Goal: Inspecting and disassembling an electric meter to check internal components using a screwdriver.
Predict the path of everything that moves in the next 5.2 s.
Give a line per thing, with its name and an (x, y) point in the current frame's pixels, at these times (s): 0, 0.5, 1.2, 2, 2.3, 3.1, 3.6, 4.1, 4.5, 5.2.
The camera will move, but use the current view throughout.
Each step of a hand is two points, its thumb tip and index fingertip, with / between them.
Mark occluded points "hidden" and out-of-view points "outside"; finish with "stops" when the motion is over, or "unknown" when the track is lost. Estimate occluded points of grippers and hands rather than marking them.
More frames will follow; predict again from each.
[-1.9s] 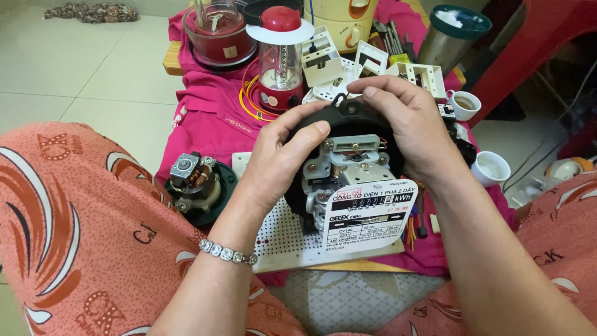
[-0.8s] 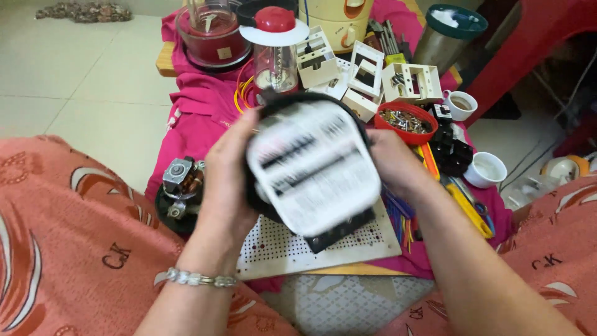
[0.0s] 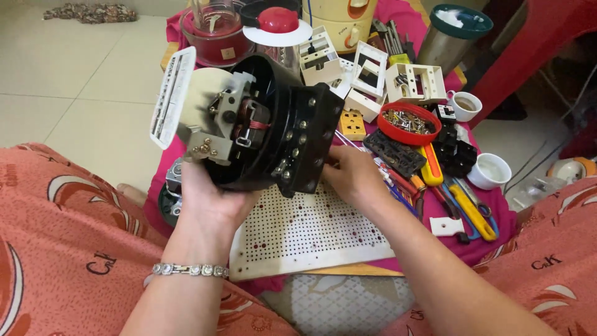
black electric meter with white faceplate: (247, 126) (262, 135) (318, 172) (339, 197) stops
small metal hanging bracket: hidden hidden (364, 115) (364, 89) (357, 100) (338, 114) (336, 114) (338, 114) (335, 113) (333, 114)
left hand: (209, 120)/(233, 118) (222, 118)/(245, 122) (267, 119)/(268, 115) (328, 156)/(323, 119) (316, 154)/(324, 120) (316, 154)/(327, 122) (316, 154)/(324, 125) (316, 155)/(326, 125) (316, 154)/(325, 125) (313, 151)/(324, 126)
right hand: (322, 173)/(320, 169) (315, 163)/(316, 154) (374, 114)/(372, 111) (372, 97)/(377, 84) (373, 99)/(364, 86) (343, 93)/(338, 78) (344, 95)/(339, 82) (347, 101)/(340, 89) (342, 103)/(334, 92) (366, 116)/(351, 109)

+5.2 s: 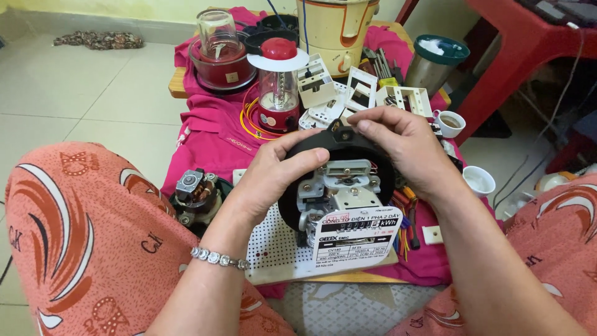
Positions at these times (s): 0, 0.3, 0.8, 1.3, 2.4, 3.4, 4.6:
black electric meter with white faceplate: (341, 198) (340, 198) (337, 195) (312, 184) (319, 191) stops
small metal hanging bracket: (336, 126) (333, 125) (331, 122) (297, 117) (306, 119) stops
red bowl of screws: (411, 131) (411, 131) (411, 131) (400, 139) (368, 158) (370, 167) (370, 167)
left hand: (320, 156)/(328, 136) (326, 153)/(325, 133) (324, 150)/(322, 131) (289, 138)/(288, 126) (296, 143)/(300, 130) stops
right hand: (365, 127)/(351, 121) (367, 122)/(352, 126) (366, 109)/(345, 130) (408, 145)/(412, 145) (376, 173)/(379, 177) (387, 163)/(370, 161) (388, 173)/(369, 170)

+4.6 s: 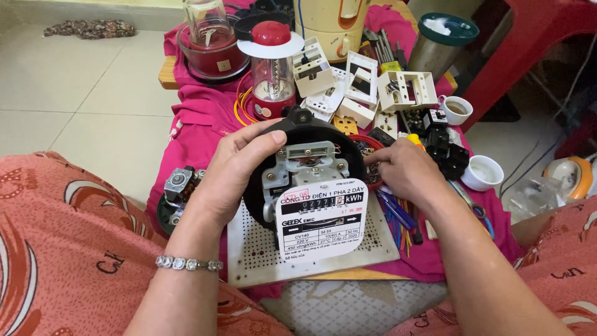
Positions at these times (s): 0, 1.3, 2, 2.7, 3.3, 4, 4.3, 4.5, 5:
right hand: (386, 166)/(366, 164) (383, 166)/(360, 162) (379, 164)/(358, 158) (381, 161)/(360, 153) (398, 153)/(379, 147) (393, 153)/(373, 150) (395, 154)/(375, 148) (390, 156)/(372, 148) (394, 156)/(376, 152)

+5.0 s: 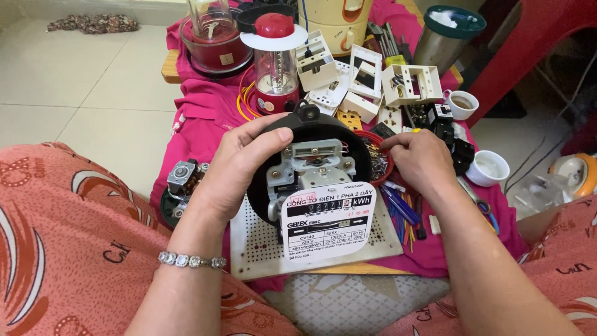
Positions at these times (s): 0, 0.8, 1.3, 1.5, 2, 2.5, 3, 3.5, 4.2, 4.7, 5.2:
black electric meter with white faceplate: (313, 187) (314, 187) (313, 187) (312, 187) (311, 188) (301, 181) (277, 179) (278, 177) (282, 177) (287, 179) (290, 177)
left hand: (287, 136)/(292, 117) (291, 138)/(295, 119) (290, 137)/(295, 117) (290, 138)/(295, 118) (288, 137)/(293, 118) (276, 133)/(281, 114) (247, 129)/(251, 112) (248, 122)/(253, 111) (258, 122)/(259, 113) (264, 125)/(265, 114) (265, 126)/(268, 115)
right hand: (398, 152)/(380, 147) (391, 151)/(390, 144) (379, 165)/(376, 166) (376, 165)/(376, 166) (377, 164)/(378, 165) (379, 159)/(379, 161) (363, 205)/(352, 198) (357, 184)/(352, 176) (400, 147)/(380, 147) (389, 157)/(359, 153) (393, 154)/(360, 140)

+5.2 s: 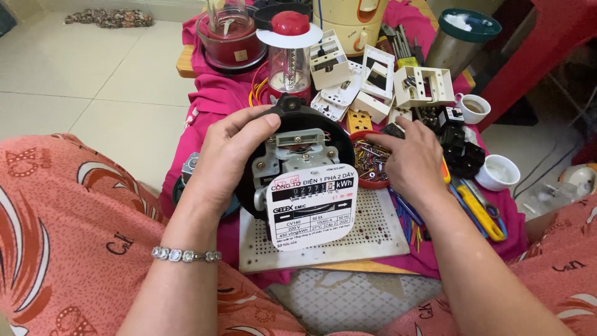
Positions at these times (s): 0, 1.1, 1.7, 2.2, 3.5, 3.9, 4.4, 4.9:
right hand: (402, 154)/(368, 139) (393, 152)/(362, 142) (384, 160)/(354, 152) (381, 159)/(353, 156) (391, 160)/(361, 161) (409, 151)/(379, 146) (424, 152)/(401, 146) (402, 165)/(406, 168)

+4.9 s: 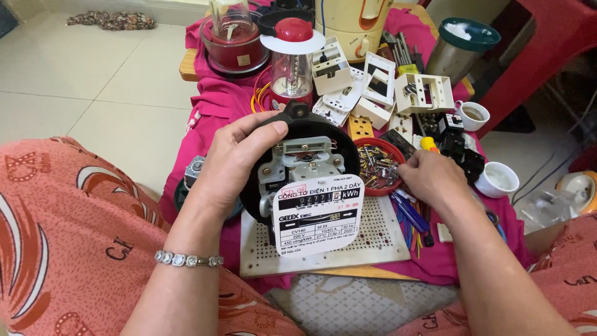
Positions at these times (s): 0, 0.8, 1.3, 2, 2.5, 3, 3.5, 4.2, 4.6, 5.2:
right hand: (403, 170)/(407, 173) (407, 161)/(407, 163) (410, 150)/(403, 143) (382, 156)/(370, 155) (372, 151)/(370, 150) (370, 151)/(373, 155) (373, 153)/(376, 154) (376, 148)/(379, 147) (364, 215)/(362, 206) (422, 184)/(420, 180)

